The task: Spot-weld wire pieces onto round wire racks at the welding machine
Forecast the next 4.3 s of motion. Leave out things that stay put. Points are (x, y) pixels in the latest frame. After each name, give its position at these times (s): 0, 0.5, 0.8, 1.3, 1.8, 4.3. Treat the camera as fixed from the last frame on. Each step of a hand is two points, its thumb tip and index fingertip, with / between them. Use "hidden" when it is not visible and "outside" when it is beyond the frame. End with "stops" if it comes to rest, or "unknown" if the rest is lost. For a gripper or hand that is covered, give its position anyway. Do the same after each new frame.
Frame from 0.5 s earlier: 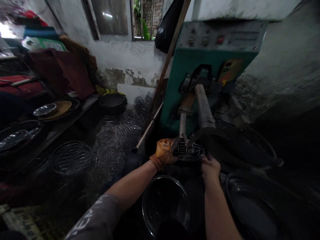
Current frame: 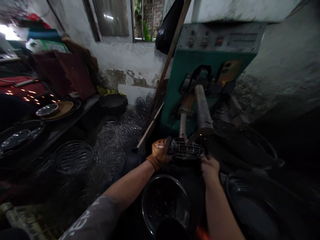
left hand: (174, 155)/(171, 138) (180, 156)/(178, 138) (170, 156)/(165, 139) (175, 156)/(174, 139) (176, 156)/(173, 137) (170, 155)/(166, 143)
right hand: (201, 152)/(199, 157) (200, 154)/(198, 157) (202, 157)/(201, 159) (190, 151)/(190, 153) (192, 151)/(192, 153) (182, 151)/(182, 151)

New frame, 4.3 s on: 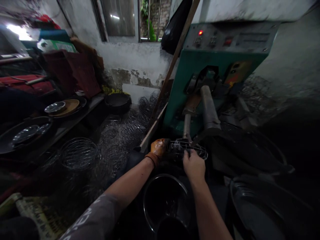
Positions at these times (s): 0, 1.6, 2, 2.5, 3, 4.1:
left hand: (172, 155)/(169, 143) (173, 153)/(171, 142) (172, 157)/(170, 139) (170, 155)/(167, 143) (176, 156)/(175, 142) (161, 157)/(158, 142)
right hand: (185, 151)/(185, 151) (197, 160)/(195, 160) (195, 162)/(193, 162) (187, 157)/(185, 158) (191, 156)/(189, 158) (198, 167)/(199, 170)

